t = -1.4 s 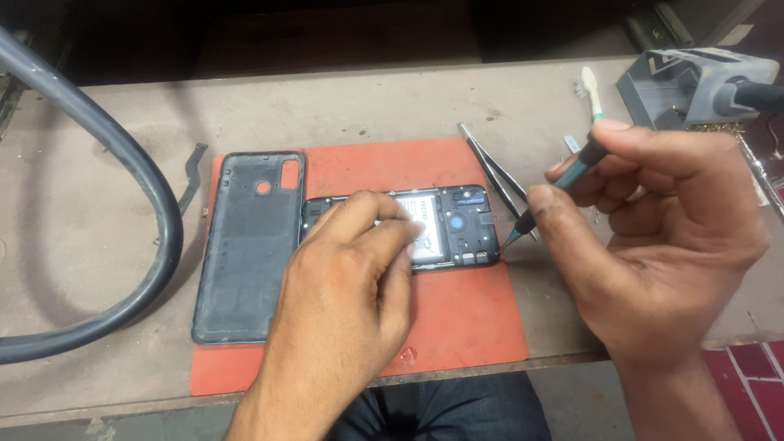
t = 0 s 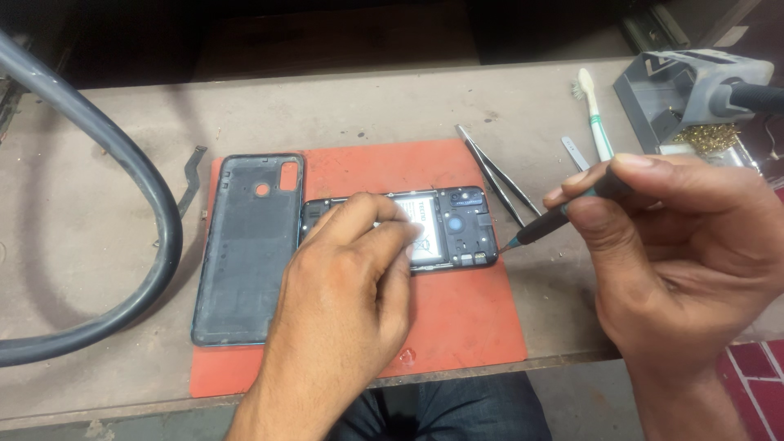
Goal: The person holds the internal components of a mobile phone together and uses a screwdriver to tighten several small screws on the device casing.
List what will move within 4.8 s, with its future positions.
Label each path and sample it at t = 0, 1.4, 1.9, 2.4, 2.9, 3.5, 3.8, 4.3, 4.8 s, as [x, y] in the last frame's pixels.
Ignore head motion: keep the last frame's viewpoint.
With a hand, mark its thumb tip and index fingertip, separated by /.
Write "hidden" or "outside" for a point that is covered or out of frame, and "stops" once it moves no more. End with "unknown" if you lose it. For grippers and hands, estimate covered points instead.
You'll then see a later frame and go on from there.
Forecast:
right hand: [585, 199]/[631, 181] [579, 196]/[622, 162] [570, 189]/[631, 164] [579, 190]/[628, 155] [567, 198]/[626, 161] [583, 189]/[625, 163] [578, 197]/[617, 149] stops

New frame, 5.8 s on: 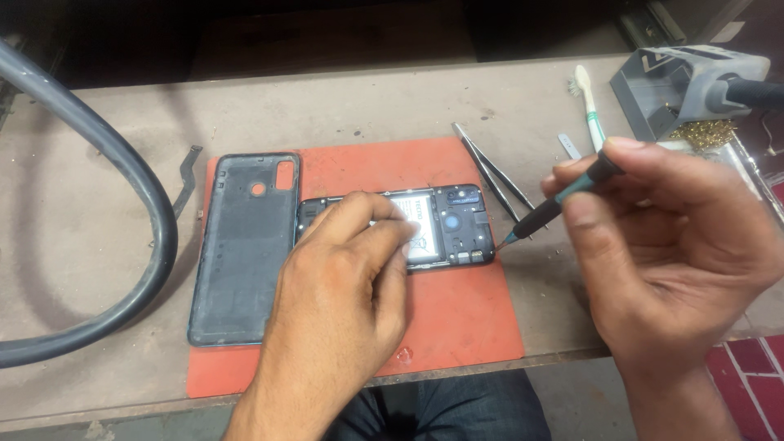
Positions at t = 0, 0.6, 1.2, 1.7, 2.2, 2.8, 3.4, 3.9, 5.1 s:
right hand: [580, 193]/[616, 151] [576, 193]/[624, 154] [561, 201]/[621, 159] [575, 195]/[615, 145] [574, 191]/[623, 151] [560, 195]/[620, 152] [562, 198]/[614, 140] [576, 191]/[620, 141] [570, 200]/[626, 162]

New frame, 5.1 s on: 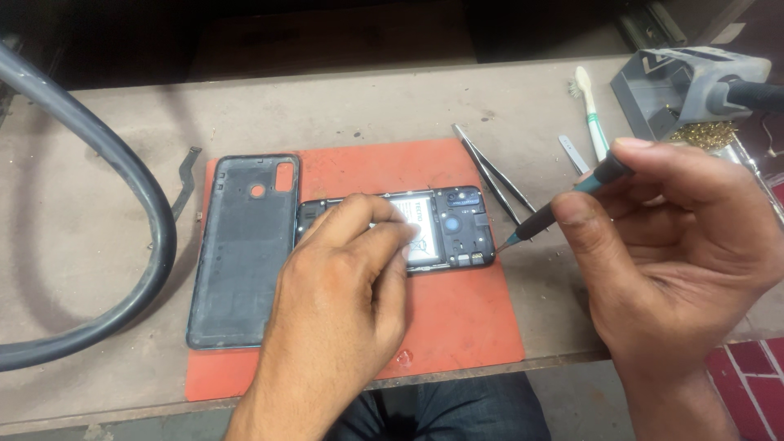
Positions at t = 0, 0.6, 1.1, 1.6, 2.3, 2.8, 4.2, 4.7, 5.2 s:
black and teal precision screwdriver: [561, 203] [562, 203] [560, 200] [562, 201] [559, 201] [560, 201] [553, 196] [568, 195] [560, 176]
right hand: [571, 202]/[627, 163] [573, 197]/[628, 160] [579, 193]/[625, 145] [560, 194]/[628, 141] [562, 202]/[628, 152] [569, 199]/[630, 155] [547, 201]/[610, 125] [572, 194]/[634, 138] [564, 183]/[632, 143]

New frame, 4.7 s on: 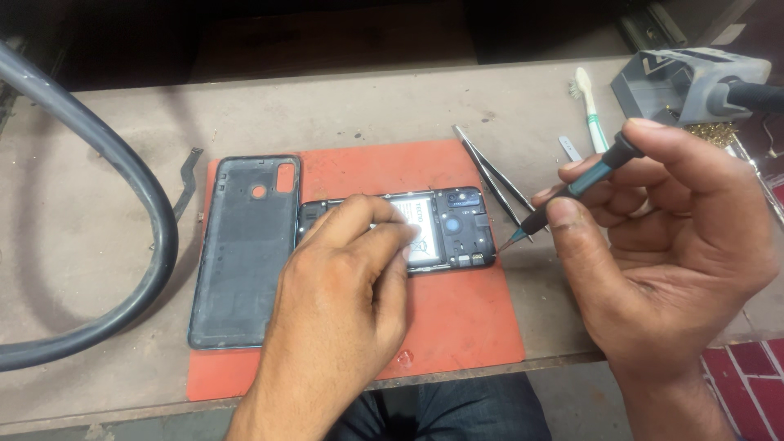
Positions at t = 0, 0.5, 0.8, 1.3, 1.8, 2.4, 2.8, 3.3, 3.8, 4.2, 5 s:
black and teal precision screwdriver: [567, 195] [559, 176] [552, 176] [542, 176] [519, 159] [513, 160] [517, 158] [527, 157] stops
right hand: [572, 194]/[633, 139] [563, 183]/[632, 144] [557, 181]/[622, 131] [548, 180]/[606, 127] [527, 155]/[561, 89] [518, 149]/[547, 102] [526, 139]/[548, 97] [542, 137]/[578, 97] [543, 135]/[572, 97] [549, 134]/[585, 107] [549, 136]/[583, 112]

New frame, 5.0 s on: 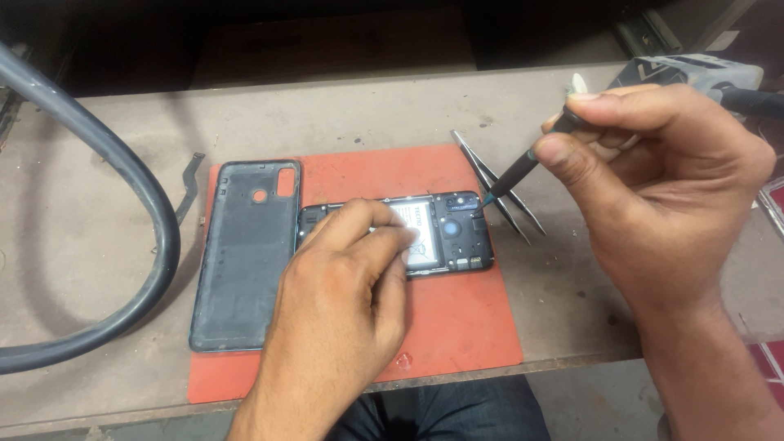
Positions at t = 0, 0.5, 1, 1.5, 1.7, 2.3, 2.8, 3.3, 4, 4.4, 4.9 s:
right hand: [546, 140]/[579, 117] [536, 150]/[578, 116] [550, 136]/[588, 121] [552, 149]/[606, 127] [553, 141]/[594, 130] [540, 146]/[591, 124] [551, 137]/[593, 130] [536, 147]/[588, 122] [537, 150]/[584, 136] [550, 134]/[590, 130] [544, 153]/[592, 134]

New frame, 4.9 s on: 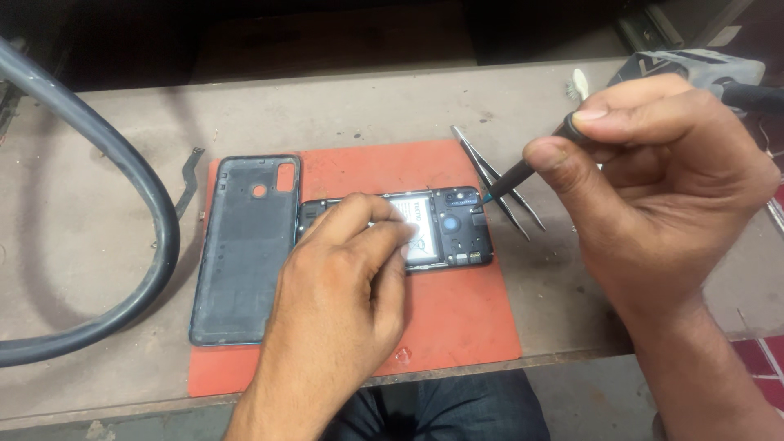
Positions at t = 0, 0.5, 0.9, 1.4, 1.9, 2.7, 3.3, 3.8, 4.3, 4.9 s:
black and teal precision screwdriver: [528, 165] [523, 159] [525, 155] [522, 153] [521, 151] [528, 153] [532, 150] stops
right hand: [544, 147]/[593, 127] [546, 133]/[582, 114] [547, 133]/[584, 114] [529, 138]/[573, 100] [541, 127]/[577, 97] [556, 127]/[595, 107] [555, 124]/[601, 108] [564, 139]/[606, 119] [567, 134]/[605, 108] [566, 123]/[602, 105]

